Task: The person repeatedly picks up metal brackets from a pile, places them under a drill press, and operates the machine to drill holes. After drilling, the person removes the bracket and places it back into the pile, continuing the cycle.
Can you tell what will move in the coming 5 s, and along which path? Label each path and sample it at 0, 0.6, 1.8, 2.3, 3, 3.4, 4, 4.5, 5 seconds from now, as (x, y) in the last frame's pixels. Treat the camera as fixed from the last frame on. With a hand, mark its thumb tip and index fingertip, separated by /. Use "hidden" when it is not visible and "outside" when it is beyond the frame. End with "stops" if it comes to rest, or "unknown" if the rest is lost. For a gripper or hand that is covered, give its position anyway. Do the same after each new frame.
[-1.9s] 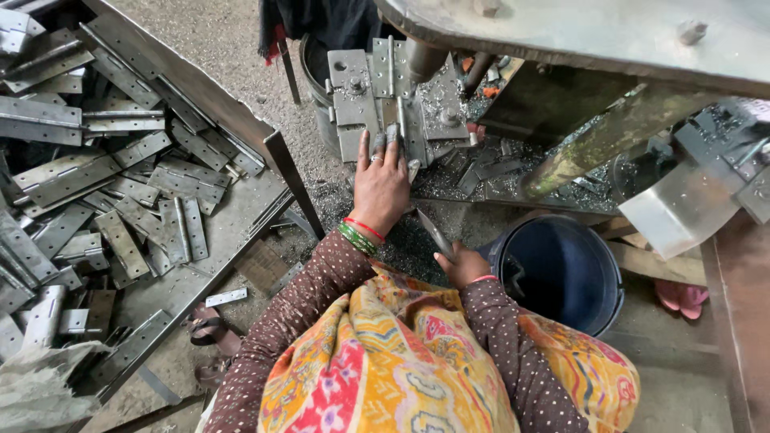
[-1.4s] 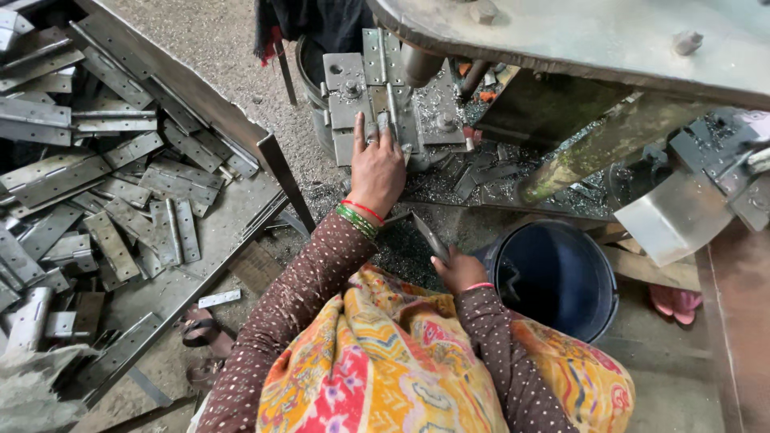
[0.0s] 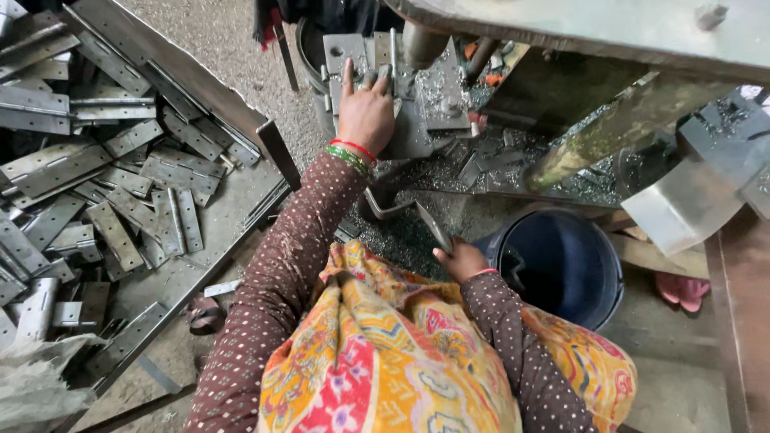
drill press feed lever: (433, 227) (444, 209) (444, 206) (445, 206) (445, 206) (434, 222) (431, 227) (434, 229) (438, 219)
steel hinge bracket: (391, 63) (430, 154) (404, 107) (406, 109) (404, 110) (401, 112) (395, 99) (399, 83) (394, 57)
left hand: (383, 101)/(386, 101) (418, 174)/(420, 161) (408, 147)/(399, 111) (415, 155)/(400, 120) (408, 151)/(398, 116) (400, 149)/(394, 118) (394, 140)/(390, 111) (395, 126)/(395, 106) (389, 105)/(392, 89)
right hand: (434, 249)/(449, 245) (460, 207)/(470, 220) (445, 230)/(466, 228) (443, 228)/(466, 227) (444, 232)/(465, 229) (431, 243)/(446, 238) (431, 247)/(448, 247) (434, 249)/(450, 249) (437, 241)/(456, 242)

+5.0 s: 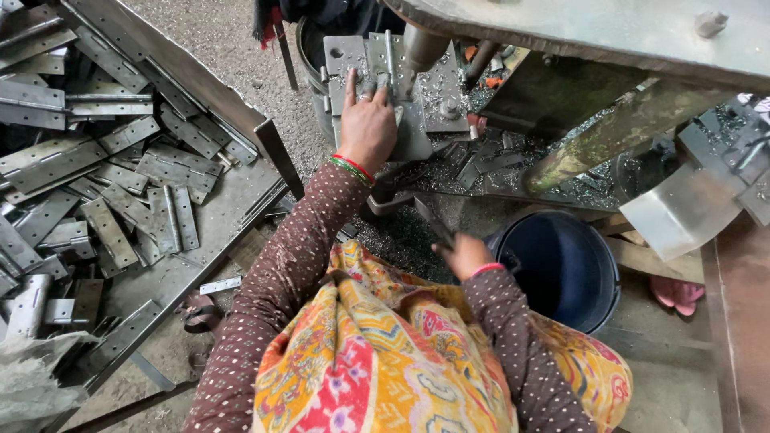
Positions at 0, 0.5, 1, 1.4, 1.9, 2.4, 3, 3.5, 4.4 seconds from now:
drill press feed lever: (434, 224) (450, 225) (441, 213) (444, 216) (443, 222) (439, 220) (441, 216) (440, 223) (433, 235)
steel hinge bracket: (390, 65) (394, 68) (394, 68) (394, 68) (394, 68) (389, 61) (382, 45) hidden hidden
steel hinge bracket: (173, 219) (173, 219) (173, 219) (185, 212) (377, 130) (397, 122) (391, 104) (393, 105) (393, 78)
left hand: (385, 111)/(387, 96) (354, 158)/(355, 139) (164, 231)/(141, 223) (171, 206)/(140, 208) (366, 158)/(353, 130) (404, 157)/(392, 122) (394, 138)/(389, 107) (396, 144)/(388, 126) (387, 117)/(387, 117)
right hand: (434, 246)/(452, 246) (444, 240)/(464, 241) (443, 235)/(468, 236) (445, 238)/(471, 239) (440, 246)/(463, 247) (440, 245)/(459, 243) (442, 241)/(464, 239) (439, 243)/(458, 241) (436, 256)/(455, 253)

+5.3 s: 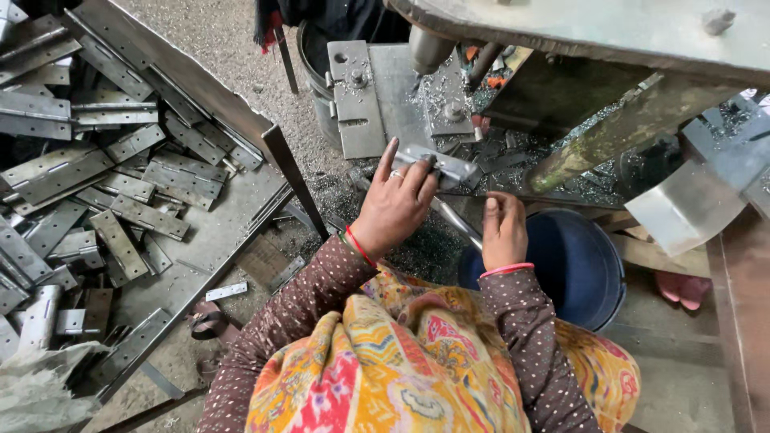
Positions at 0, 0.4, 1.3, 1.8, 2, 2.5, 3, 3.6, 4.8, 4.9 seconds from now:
drill press feed lever: (455, 219) (446, 204) (440, 226) (443, 210) (441, 221) (434, 223) (446, 215) stops
steel hinge bracket: (436, 166) (392, 115) (410, 119) (403, 96) (407, 92) (395, 77) (394, 70) stops
steel hinge bracket: (186, 180) (186, 180) (186, 180) (186, 180) (186, 180) (186, 180) (186, 180) (186, 180) (247, 184) (316, 170)
left hand: (427, 183)/(427, 168) (393, 137)/(382, 107) (408, 156)/(402, 129) (400, 130)/(398, 99) (399, 136)/(396, 111) (393, 117)/(392, 95) (392, 113)/(393, 103) (284, 155)/(264, 140) (241, 207)/(249, 184) (302, 206)/(308, 184)
right hand: (491, 198)/(492, 194) (458, 212)/(473, 217) (442, 244)/(460, 245) (440, 233)/(462, 232) (439, 246)/(457, 242) (436, 241)/(457, 238) (444, 236)/(467, 235) (451, 241)/(471, 239) stops

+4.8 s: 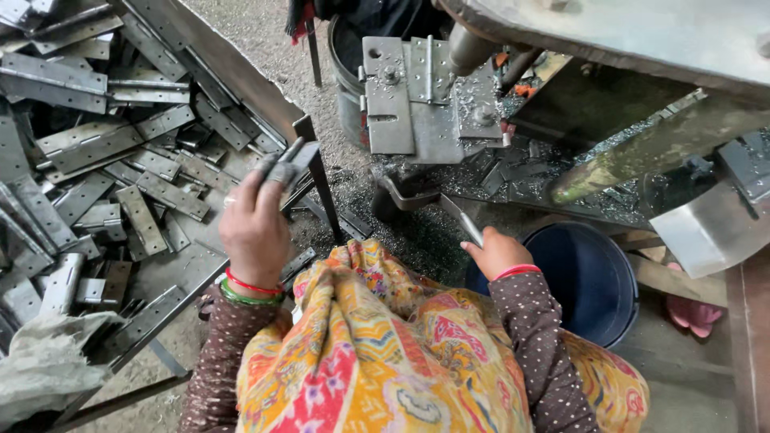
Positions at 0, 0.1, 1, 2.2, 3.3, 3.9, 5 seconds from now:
steel hinge bracket: (430, 70) (430, 70) (430, 52) hidden hidden hidden hidden
steel hinge bracket: (279, 172) (350, 161) (433, 118) (433, 87) (435, 136) (411, 126) (436, 120)
left hand: (270, 195)/(281, 172) (333, 197)/(342, 176) (429, 164)/(426, 139) (422, 125)/(423, 101) (434, 182)/(432, 162) (439, 147)/(429, 126) (442, 166)/(430, 136)
right hand: (464, 245)/(487, 245) (464, 245)/(488, 246) (456, 256)/(473, 254) (456, 254)/(472, 256) (483, 214)/(496, 220) (488, 213)/(498, 221) (461, 246)/(481, 244)

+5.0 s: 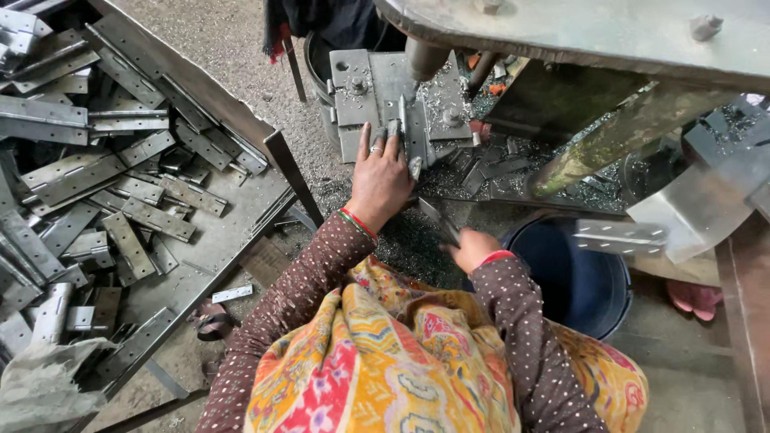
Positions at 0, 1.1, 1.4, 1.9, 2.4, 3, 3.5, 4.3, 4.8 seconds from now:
drill press feed lever: (442, 221) (431, 226) (431, 220) (437, 224) (431, 233) (434, 228) (446, 217) stops
steel hinge bracket: (403, 127) (389, 107) (390, 108) (391, 112) (392, 95) (382, 72) stops
steel hinge bracket: (195, 196) (195, 196) (195, 196) (195, 196) (195, 196) (195, 196) (174, 199) (214, 219) (226, 217)
left hand: (411, 172)/(396, 144) (395, 149)/(387, 122) (396, 156)/(386, 145) (390, 155)/(388, 140) (394, 141)/(388, 129) (385, 141)/(381, 140) (194, 196)/(196, 180) (229, 217)/(222, 201) (234, 213)/(237, 202)

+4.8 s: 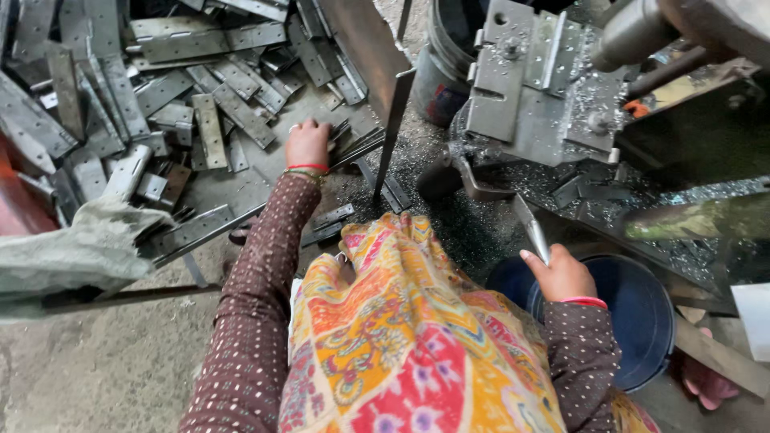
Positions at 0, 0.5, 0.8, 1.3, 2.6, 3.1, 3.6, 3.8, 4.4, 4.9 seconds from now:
drill press feed lever: (533, 230) (522, 237) (524, 234) (527, 232) (517, 232) (498, 242) (507, 234) (517, 241) (528, 233) (529, 235)
steel hinge bracket: (315, 138) (442, 95) (522, 129) (542, 129) (540, 100) (538, 91) (563, 51) (549, 69) (574, 161) (526, 111)
left hand: (322, 138)/(329, 127) (423, 96)/(419, 56) (512, 167)/(511, 124) (548, 168)/(533, 126) (514, 139)/(519, 120) (513, 131)/(516, 116) (523, 102)/(517, 101) (521, 111)/(518, 109) (544, 178)/(555, 166) (483, 125)/(491, 90)
right hand: (522, 254)/(548, 265) (516, 260)/(539, 269) (514, 258)/(539, 263) (524, 258)/(542, 260) (510, 262)/(530, 266) (493, 265)/(510, 271) (497, 267)/(512, 269) (509, 261)/(528, 271) (523, 250)/(544, 265) (520, 253)/(540, 267)

